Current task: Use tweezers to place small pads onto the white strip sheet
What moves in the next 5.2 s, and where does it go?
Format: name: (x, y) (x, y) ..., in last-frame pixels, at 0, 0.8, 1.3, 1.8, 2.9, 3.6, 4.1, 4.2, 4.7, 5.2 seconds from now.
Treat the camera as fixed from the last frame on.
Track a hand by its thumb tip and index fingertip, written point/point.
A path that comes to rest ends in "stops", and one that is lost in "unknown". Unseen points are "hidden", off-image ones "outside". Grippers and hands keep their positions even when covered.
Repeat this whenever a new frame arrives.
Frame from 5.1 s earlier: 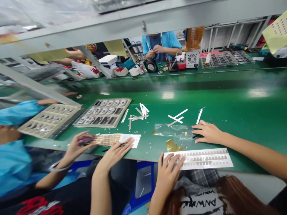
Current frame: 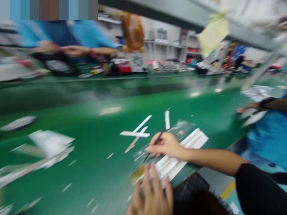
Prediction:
white strip sheet with rows of pads: (179, 158) (176, 164) (169, 166) (169, 160) (178, 162) (180, 164) (180, 164) (179, 164) (177, 159) (177, 157)
black tweezers: (155, 144) (168, 132) (171, 135) (174, 129) (173, 134) (172, 137) (172, 138) (172, 137) (178, 126) (172, 152)
left hand: (165, 184)/(159, 169) (166, 183)/(156, 168) (174, 184)/(164, 168) (174, 163)/(162, 148) outside/(112, 211) (187, 173)/(179, 163) (188, 173)/(180, 163) (188, 173)/(180, 163) (195, 166)/(180, 154) (179, 191)/(170, 179)
right hand: (144, 154)/(152, 147) (162, 136)/(167, 133) (164, 141)/(168, 138) (168, 133)/(172, 131) (167, 138)/(170, 136) (165, 145)/(170, 140) (165, 146)/(170, 141) (165, 145)/(170, 141) (171, 130)/(177, 128) (165, 158)/(172, 153)

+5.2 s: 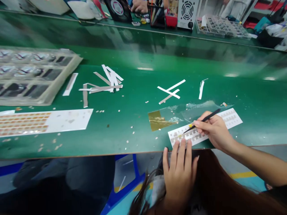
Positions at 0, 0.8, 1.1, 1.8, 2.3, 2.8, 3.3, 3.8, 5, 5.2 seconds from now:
black tweezers: (202, 121) (194, 126) (194, 126) (194, 126) (195, 121) (208, 111) (208, 111) (207, 111) (197, 125) (198, 121)
left hand: (195, 155)/(190, 143) (187, 159)/(187, 145) (187, 160)/(187, 146) (186, 160)/(187, 146) (184, 156)/(189, 147) (199, 154)/(193, 144) (208, 148)/(200, 131) (207, 150)/(199, 132) (180, 152)/(183, 150) (179, 153)/(183, 150)
right hand: (195, 123)/(201, 122) (184, 130)/(190, 130) (184, 130)/(191, 130) (183, 130)/(190, 129) (187, 123)/(195, 124) (202, 112)/(208, 112) (201, 113)/(207, 112) (202, 111)/(209, 110) (186, 129)/(196, 126) (190, 123)/(199, 123)

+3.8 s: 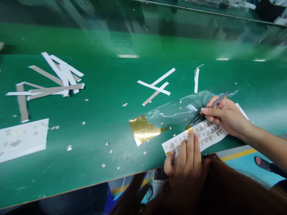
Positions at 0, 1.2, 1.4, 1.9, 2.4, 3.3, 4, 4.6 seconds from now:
white strip sheet with rows of pads: (204, 133) (201, 132) (201, 131) (201, 131) (201, 131) (199, 136) (202, 132) (202, 131)
black tweezers: (208, 110) (197, 130) (197, 125) (195, 127) (194, 127) (217, 109) (211, 112) (210, 112)
left hand: (211, 159)/(199, 136) (178, 165)/(182, 160) (177, 168)/(182, 161) (176, 166)/(181, 161) (177, 166)/(181, 162) (185, 162)/(181, 158) (203, 156)/(197, 145) (205, 156)/(196, 145)
right hand: (201, 110)/(210, 107) (183, 137)/(196, 132) (188, 129)/(198, 127) (183, 136)/(194, 131) (182, 137)/(194, 131) (205, 113)/(217, 110) (200, 119)/(208, 114) (199, 120)/(207, 115)

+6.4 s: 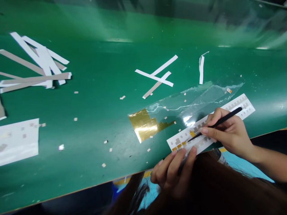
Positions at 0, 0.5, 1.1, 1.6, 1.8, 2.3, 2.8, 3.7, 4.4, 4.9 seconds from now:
white strip sheet with rows of pads: (210, 127) (210, 127) (204, 133) (207, 131) (214, 128) (210, 126) (210, 126) (209, 125) (206, 122) (206, 122)
black tweezers: (215, 124) (214, 124) (216, 122) (242, 106) (219, 107) (214, 109) (214, 109) (214, 95) (211, 113) (212, 112)
left hand: (190, 156)/(196, 150) (187, 156)/(195, 151) (181, 162)/(193, 152) (200, 158)/(199, 151) (209, 157)/(199, 142) (209, 153)/(203, 140) (208, 154)/(203, 140) (211, 162)/(205, 144) (195, 156)/(203, 145) (195, 155)/(203, 145)
right hand: (200, 130)/(212, 128) (199, 129)/(211, 127) (202, 130)/(210, 123) (232, 117)/(228, 108) (209, 113)/(213, 109) (204, 119)/(210, 113) (204, 119)/(209, 112) (203, 94)/(212, 96) (199, 117)/(207, 115) (200, 118)/(208, 116)

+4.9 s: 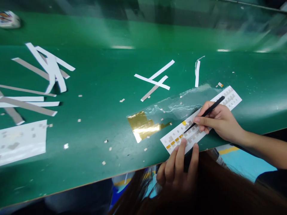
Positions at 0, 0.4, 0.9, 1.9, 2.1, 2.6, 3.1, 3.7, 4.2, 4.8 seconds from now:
black tweezers: (204, 114) (205, 114) (207, 115) (206, 115) (206, 115) (205, 100) (205, 101) (211, 112) (209, 115) (209, 114)
left hand: (190, 155)/(197, 146) (189, 154)/(198, 146) (188, 153)/(198, 146) (190, 153)/(197, 146) (188, 151)/(196, 146) (207, 154)/(194, 133) (198, 144)/(195, 134) (196, 158)/(194, 141) (192, 156)/(193, 142) (189, 153)/(192, 141)
right hand: (193, 120)/(201, 118) (194, 120)/(203, 118) (194, 121)/(204, 119) (193, 123)/(203, 119) (194, 122)/(203, 119) (194, 104)/(203, 103) (192, 108)/(201, 105) (201, 119)/(209, 116) (196, 124)/(205, 119) (195, 124)/(204, 121)

